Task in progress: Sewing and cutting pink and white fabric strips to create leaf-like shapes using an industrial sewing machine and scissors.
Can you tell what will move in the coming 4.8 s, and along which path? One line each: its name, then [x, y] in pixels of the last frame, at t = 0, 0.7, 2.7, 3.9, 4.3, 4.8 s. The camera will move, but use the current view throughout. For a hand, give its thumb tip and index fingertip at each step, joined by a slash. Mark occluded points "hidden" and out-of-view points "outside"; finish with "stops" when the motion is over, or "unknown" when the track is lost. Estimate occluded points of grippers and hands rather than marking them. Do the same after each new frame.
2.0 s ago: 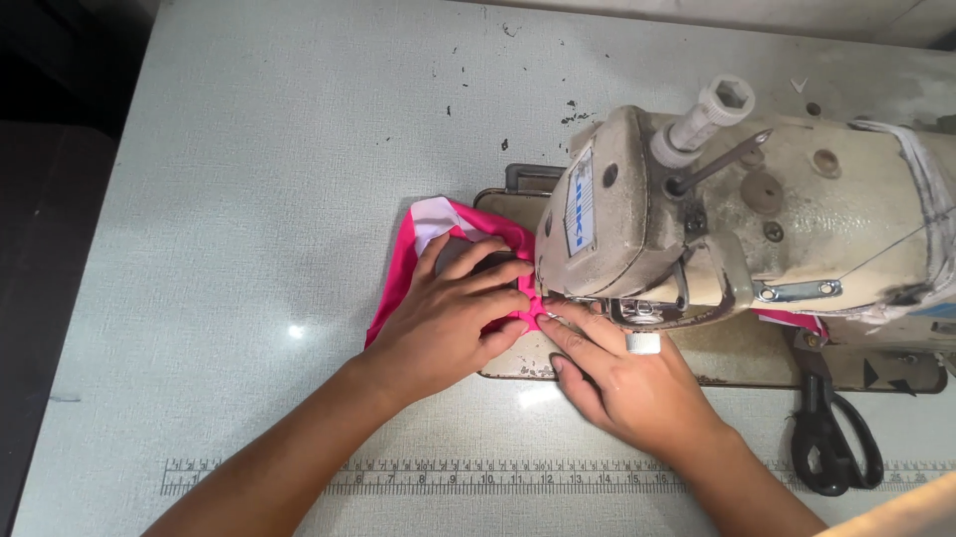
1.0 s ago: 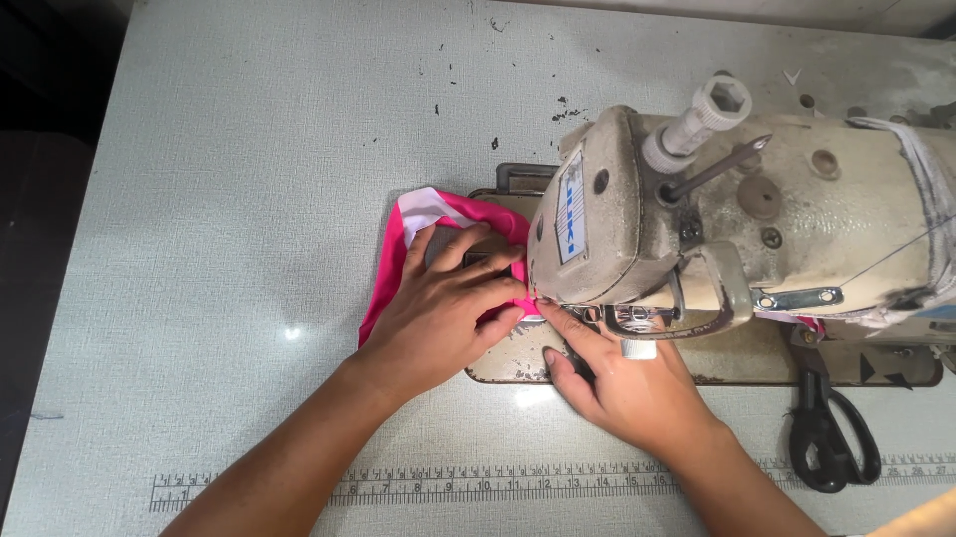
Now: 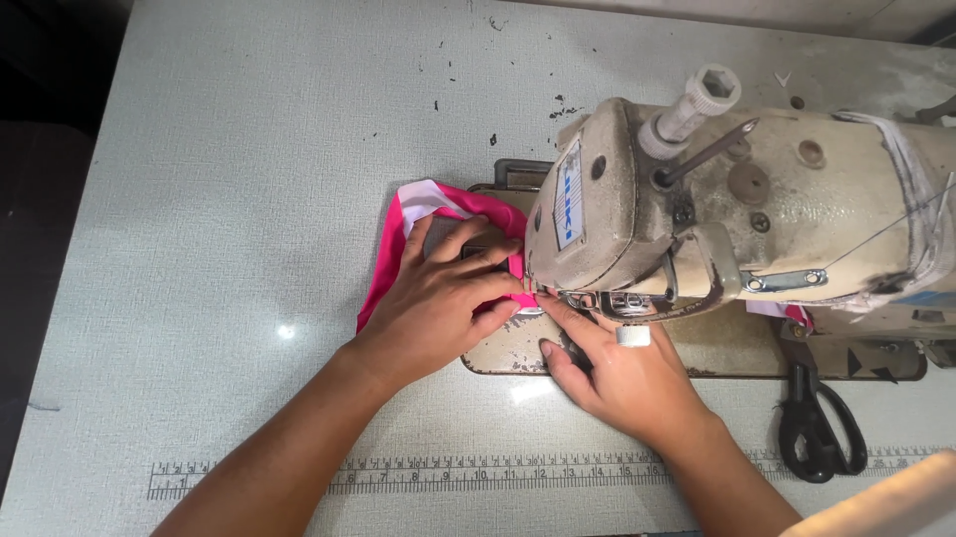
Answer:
pink and white fabric loop: [430, 227] [428, 224] [437, 254] [440, 293] [436, 321] [458, 356]
left hand: [514, 305]/[515, 297] [507, 299]/[506, 269] [431, 352]/[431, 339] [367, 352]/[378, 346] [413, 440]/[393, 443] [488, 325]/[516, 291]
right hand: [551, 353]/[544, 295] [550, 356]/[546, 308] [897, 455]/[910, 473] [474, 325]/[464, 306] [465, 373]/[456, 357] [516, 414]/[505, 403]

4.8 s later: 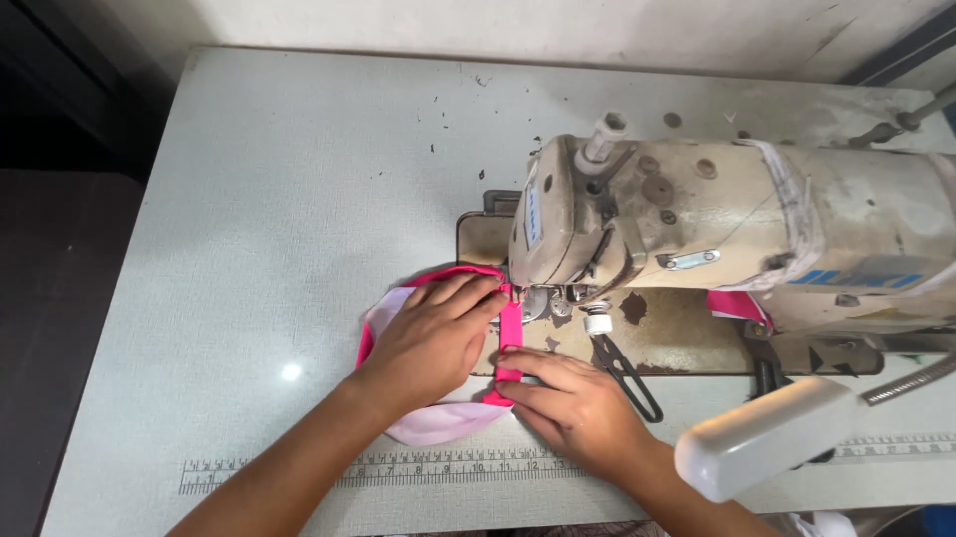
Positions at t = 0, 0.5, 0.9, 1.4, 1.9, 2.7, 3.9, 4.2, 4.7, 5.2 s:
pink and white fabric loop: [456, 355] [456, 353] [457, 353] [454, 353] [454, 335] [443, 336] [489, 398] [473, 384] [467, 344] [462, 333]
left hand: [482, 329]/[506, 299] [484, 327]/[502, 298] [496, 328]/[508, 300] [505, 346]/[507, 308] [503, 323]/[504, 281] [372, 380]/[376, 347] [457, 505]/[455, 504] [394, 382]/[419, 384] [373, 382]/[382, 383] [410, 409]/[386, 390]
right hand: [507, 402]/[497, 392] [516, 405]/[507, 401] [517, 409]/[507, 401] [509, 411]/[501, 405] [514, 385]/[507, 383] [513, 380]/[511, 376] [504, 505]/[499, 494] [502, 499]/[494, 489] [506, 433]/[499, 419] [509, 372]/[502, 366]

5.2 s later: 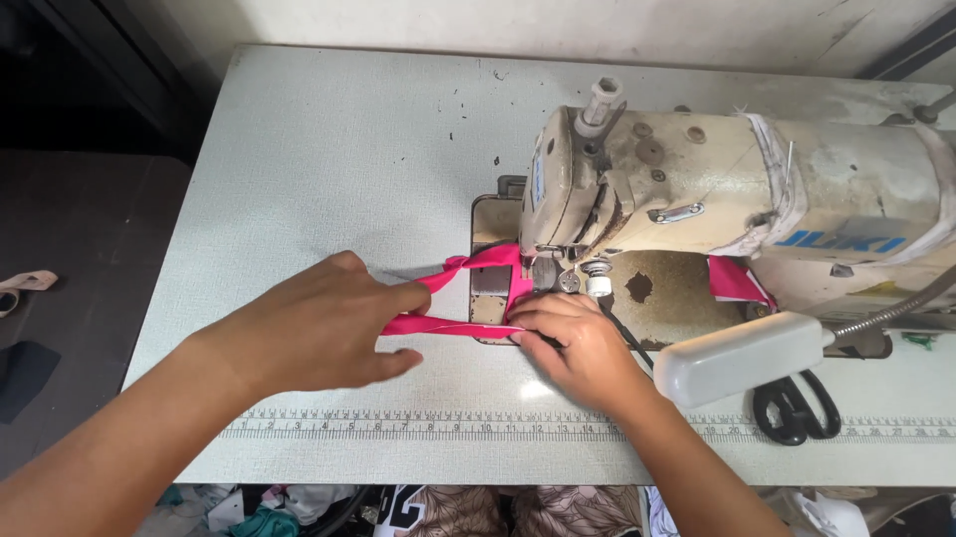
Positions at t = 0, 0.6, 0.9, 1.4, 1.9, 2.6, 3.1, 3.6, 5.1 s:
pink and white fabric loop: [471, 295] [497, 340] [481, 332] [470, 299] [479, 291] [487, 292] [505, 317] [486, 333] [450, 300]
left hand: [421, 359]/[400, 342] [477, 489]/[453, 485] [419, 382]/[440, 385] [404, 329]/[425, 339] [444, 341]/[429, 347] [446, 340]/[440, 353] [478, 417]/[463, 433] [389, 337]/[429, 326] [390, 344]/[359, 379]
right hand: [514, 335]/[508, 331] [514, 411]/[501, 394] [499, 427]/[494, 421] [506, 380]/[503, 369] [512, 339]/[508, 330] [510, 338]/[508, 332] [516, 383]/[505, 374] [505, 420]/[506, 414] [513, 329]/[509, 325]

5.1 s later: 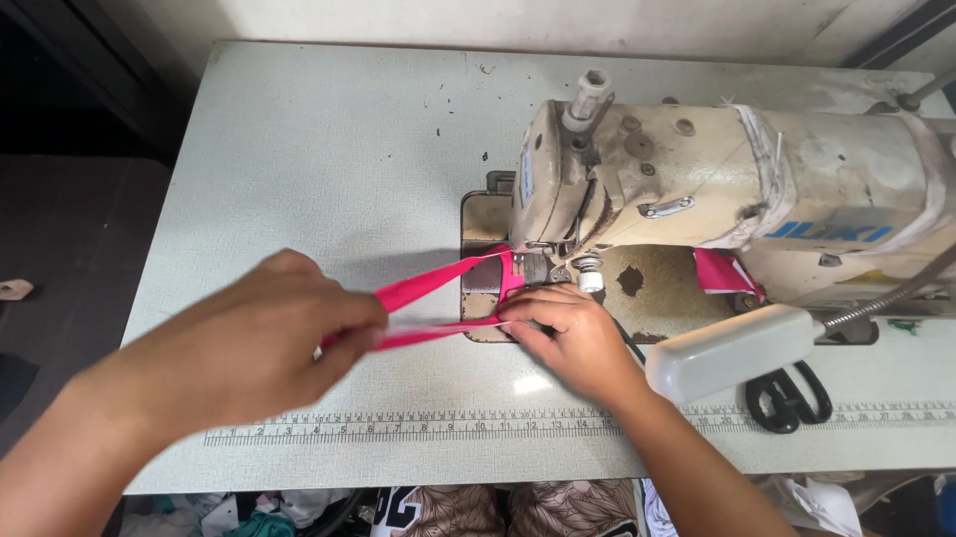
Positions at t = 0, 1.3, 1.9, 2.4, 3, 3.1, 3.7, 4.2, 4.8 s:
pink and white fabric loop: [441, 298] [469, 338] [465, 300] [459, 274] [480, 319] [480, 317] [466, 279] stops
left hand: [380, 345]/[349, 382] [398, 410]/[413, 432] [417, 349]/[392, 371] [445, 343]/[416, 355] [463, 414]/[456, 432] [465, 410]/[460, 426] [479, 375]/[485, 387] [495, 384]/[507, 368] [495, 379]/[501, 370]
right hand: [505, 326]/[501, 321] [497, 432]/[491, 428] [501, 376]/[499, 368] [506, 327]/[503, 325] [498, 417]/[497, 414] [497, 409]/[498, 404] [517, 340]/[505, 340] [532, 397]/[517, 371] [533, 400]/[511, 371]

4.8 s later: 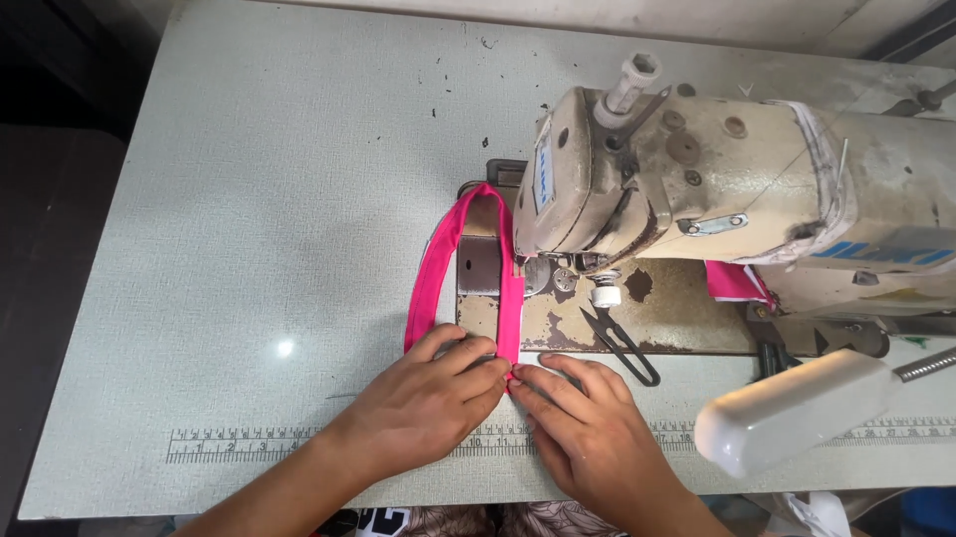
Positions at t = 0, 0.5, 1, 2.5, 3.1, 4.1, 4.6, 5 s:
pink and white fabric loop: [468, 276] [470, 245] [471, 227] [469, 211] [469, 208] [462, 201] [448, 199] [305, 159]
left hand: [493, 395]/[500, 384] [494, 338]/[498, 341] [496, 320]/[503, 316] [496, 300]/[502, 296] [497, 300]/[501, 297] [493, 292]/[507, 281] [493, 268]/[508, 251] [368, 224]/[362, 189]
right hand: [533, 418]/[511, 386] [534, 363]/[518, 334] [562, 342]/[533, 310] [545, 324]/[528, 302] [545, 324]/[526, 300] [673, 365]/[672, 319] unknown

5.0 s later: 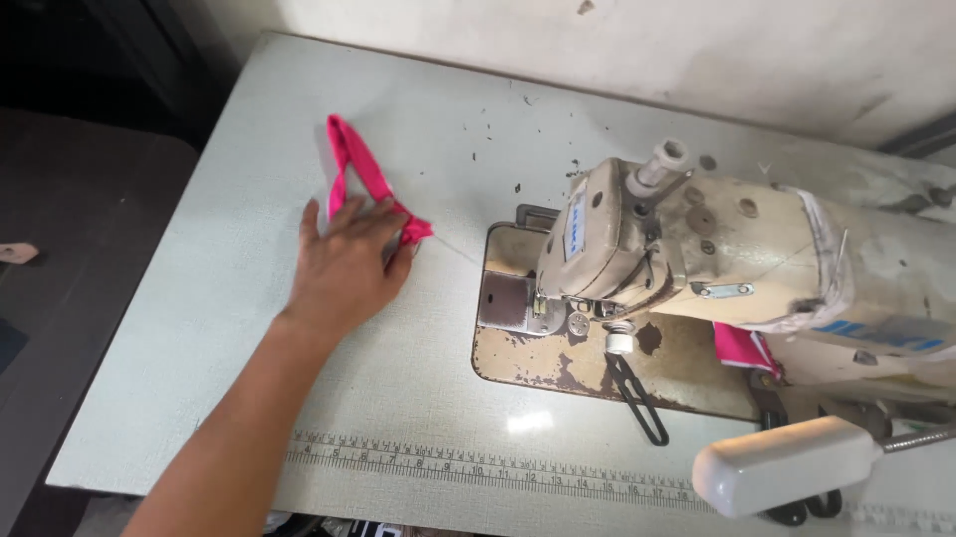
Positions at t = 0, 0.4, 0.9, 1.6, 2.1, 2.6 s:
pink and white fabric loop: [366, 182] [335, 294] [353, 328] [390, 377] [411, 421] [421, 419]
small black thread snips: [636, 400] [642, 397] [491, 404] [510, 466] [510, 472] [579, 459]
left hand: [411, 246]/[410, 214] [399, 366]/[407, 360] [410, 382]/[424, 372] [425, 414]/[432, 409] [450, 476]/[457, 473] [476, 481]/[451, 453]

